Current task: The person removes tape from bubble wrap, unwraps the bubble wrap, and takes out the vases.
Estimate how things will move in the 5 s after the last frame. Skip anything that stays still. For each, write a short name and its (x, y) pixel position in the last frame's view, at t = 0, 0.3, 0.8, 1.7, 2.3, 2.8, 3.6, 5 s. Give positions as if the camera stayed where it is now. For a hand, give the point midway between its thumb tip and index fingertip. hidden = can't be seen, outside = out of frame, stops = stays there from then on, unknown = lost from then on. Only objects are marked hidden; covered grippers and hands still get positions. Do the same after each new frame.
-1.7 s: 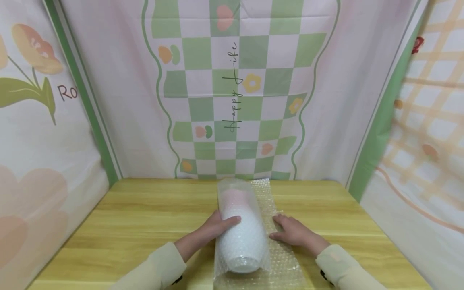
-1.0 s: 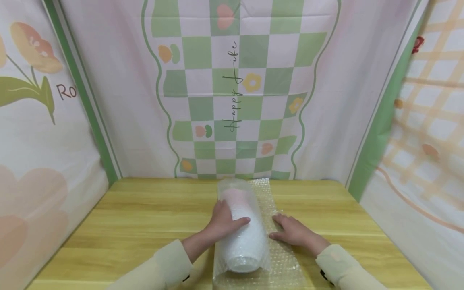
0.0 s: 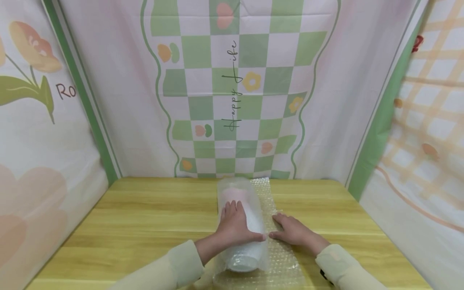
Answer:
left hand: (261, 218) (260, 217) (256, 216) (244, 214) (245, 217) (249, 216) (254, 220) (239, 211)

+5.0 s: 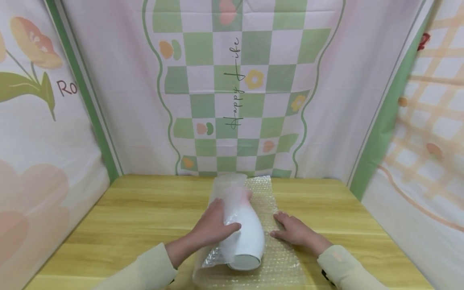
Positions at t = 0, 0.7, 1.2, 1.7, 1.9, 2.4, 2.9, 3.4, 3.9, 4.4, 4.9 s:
clear bubble wrap sheet: (244, 234) (241, 234) (238, 234) (236, 234) (236, 234) (234, 234) (232, 234) (231, 235) (229, 235) (227, 235) (224, 235)
left hand: (240, 210) (225, 208) (216, 209) (211, 211) (209, 213) (207, 215) (202, 214) (198, 213) (188, 218) (181, 224) (170, 223)

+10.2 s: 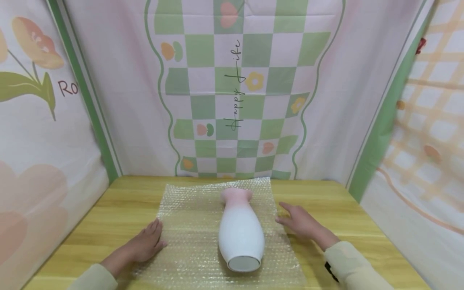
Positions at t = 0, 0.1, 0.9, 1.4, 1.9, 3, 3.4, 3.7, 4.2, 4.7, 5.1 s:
right hand: (288, 210) (286, 207) (262, 200) (254, 206) (246, 201) (243, 203) (241, 204) (241, 205) (242, 205) (244, 205) (250, 204)

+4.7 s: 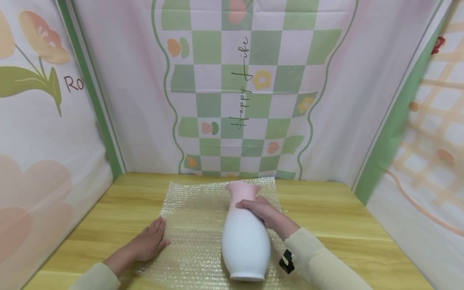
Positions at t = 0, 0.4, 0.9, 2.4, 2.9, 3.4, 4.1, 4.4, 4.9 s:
pink and white vase: (246, 231) (250, 231) (266, 219) (323, 197) (340, 196) (359, 198) (374, 204) stops
right hand: (248, 206) (255, 205) (277, 193) (338, 177) (355, 179) (371, 180) (386, 186) stops

